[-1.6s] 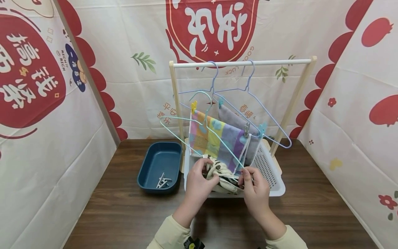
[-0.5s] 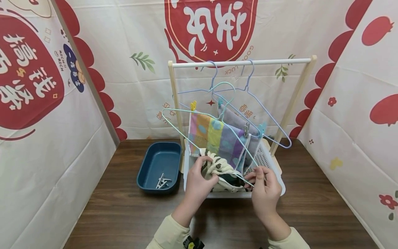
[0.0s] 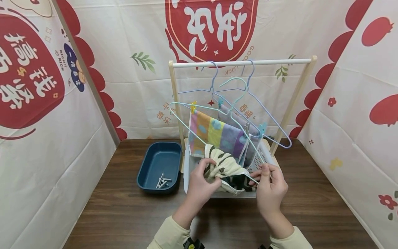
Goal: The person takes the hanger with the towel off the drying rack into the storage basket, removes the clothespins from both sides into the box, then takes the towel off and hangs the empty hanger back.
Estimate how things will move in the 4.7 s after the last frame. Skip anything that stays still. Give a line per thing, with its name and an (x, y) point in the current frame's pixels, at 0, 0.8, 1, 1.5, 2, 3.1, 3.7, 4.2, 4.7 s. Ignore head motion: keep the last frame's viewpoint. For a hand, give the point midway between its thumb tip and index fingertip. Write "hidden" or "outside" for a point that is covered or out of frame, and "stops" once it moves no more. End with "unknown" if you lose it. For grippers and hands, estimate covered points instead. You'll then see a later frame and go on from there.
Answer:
mint green wire hanger: (229, 115) (243, 114) (247, 113) (252, 114) (257, 114) (270, 112) (272, 112) (269, 113) (291, 109)
cream towel with dark stripes: (225, 167) (223, 160) (224, 158) (224, 156) (225, 154) (226, 151) (226, 152) (212, 171) (217, 173)
left hand: (222, 171) (212, 170) (211, 170) (206, 168) (202, 168) (196, 166) (194, 165) (201, 165) (208, 167)
right hand: (269, 166) (284, 166) (287, 166) (293, 167) (300, 170) (311, 171) (314, 171) (310, 172) (328, 175)

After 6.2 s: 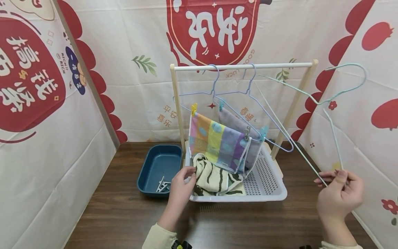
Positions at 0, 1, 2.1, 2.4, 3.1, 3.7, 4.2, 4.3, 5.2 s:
mint green wire hanger: (322, 104) (301, 89) (291, 92) (289, 92) (287, 94) (290, 93) stops
right hand: (347, 170) (329, 139) (318, 136) (314, 135) (315, 138) (318, 137) (307, 137) (301, 138) (265, 143)

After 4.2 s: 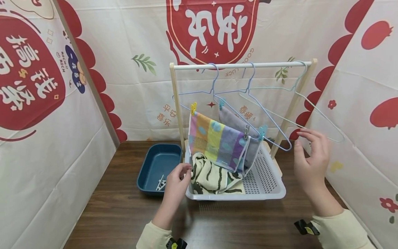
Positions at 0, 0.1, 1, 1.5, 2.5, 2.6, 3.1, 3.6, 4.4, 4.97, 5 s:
lavender wire hanger: (213, 93) (213, 93) (213, 93) (213, 93) (210, 92) (210, 92) (206, 92) (207, 92) (221, 81) (237, 84) (238, 84)
rainbow pastel towel: (218, 142) (218, 142) (218, 142) (218, 142) (213, 140) (213, 140) (211, 141) (212, 141) (218, 138) (229, 141) (230, 142)
yellow plastic clothespin: (194, 108) (194, 108) (194, 108) (194, 108) (194, 106) (194, 106) (191, 107) (192, 106) (200, 95) (208, 97) (209, 97)
silver metal clothespin: (247, 131) (247, 131) (247, 131) (247, 131) (238, 135) (238, 135) hidden hidden (249, 136) (267, 145) (268, 145)
left hand: (198, 168) (198, 168) (201, 168) (204, 169) (205, 170) (205, 171) (206, 171) (205, 171) stops
right hand: (305, 136) (299, 138) (264, 142) (259, 135) (239, 133) (238, 132) (238, 129) (241, 127) (257, 126) (275, 133) (277, 134)

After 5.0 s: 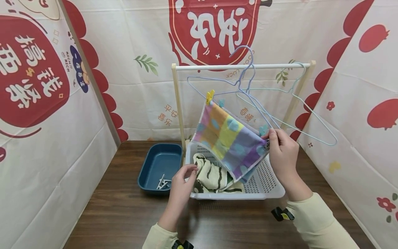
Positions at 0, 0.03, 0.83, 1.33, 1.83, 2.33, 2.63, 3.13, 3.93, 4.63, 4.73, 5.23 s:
lavender wire hanger: (238, 85) (238, 85) (242, 103) (228, 119) (215, 135) (207, 147) (204, 150) (204, 151) (205, 150) (205, 151) (205, 151) (208, 151)
rainbow pastel towel: (229, 140) (231, 141) (237, 154) (234, 163) (229, 168) (226, 171) stops
yellow plastic clothespin: (210, 97) (210, 97) (212, 114) (201, 132) (192, 147) (187, 157) (186, 159) (185, 161) (186, 166) stops
left hand: (203, 170) (203, 169) (200, 169) (196, 165) (191, 160) (190, 157) (190, 158) (191, 161) (192, 167) (191, 170) stops
right hand: (275, 133) (276, 133) (285, 146) (278, 155) (268, 161) (265, 168) stops

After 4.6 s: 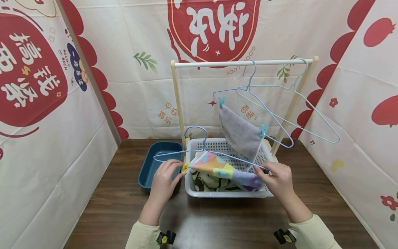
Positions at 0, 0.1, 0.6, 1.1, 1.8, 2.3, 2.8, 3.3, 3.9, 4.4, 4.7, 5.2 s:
lavender wire hanger: (205, 150) (205, 150) (208, 150) (210, 149) (209, 147) (212, 145) (211, 146) (210, 146) (209, 146) (209, 147) (215, 143) (217, 141)
yellow plastic clothespin: (185, 167) (185, 167) (185, 168) (184, 167) (176, 163) (166, 164) (167, 169) (166, 171) (172, 182) stops
left hand: (191, 169) (191, 169) (190, 169) (188, 168) (175, 163) (166, 165) (172, 166) (172, 169) (182, 166) (195, 168) (195, 167) (192, 166)
right hand: (263, 170) (263, 170) (266, 170) (267, 169) (266, 169) (268, 168) (268, 169) (267, 169) (266, 169) (267, 170) (270, 169) (273, 168)

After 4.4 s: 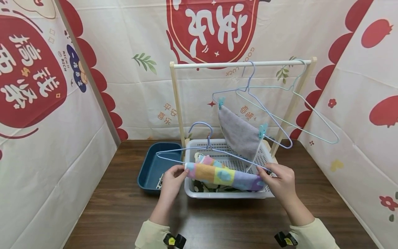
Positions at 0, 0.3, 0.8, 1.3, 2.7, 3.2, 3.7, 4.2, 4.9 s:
lavender wire hanger: (208, 148) (214, 144) (216, 141) (217, 141) (227, 139) (220, 140) (216, 140) (212, 140) (215, 145)
rainbow pastel towel: (224, 176) (225, 176) (224, 175) (221, 176) (216, 174) (216, 175) (221, 177) (198, 169) (197, 170)
silver metal clothespin: hidden hidden (265, 173) (267, 177) (257, 175) (251, 173) (249, 171) (244, 174) (244, 177)
left hand: (194, 169) (194, 168) (191, 166) (188, 165) (180, 160) (196, 159) (225, 164) (249, 170) (253, 178)
right hand: (266, 170) (269, 170) (272, 168) (271, 167) (283, 171) (276, 169) (273, 170) (269, 172) (272, 175)

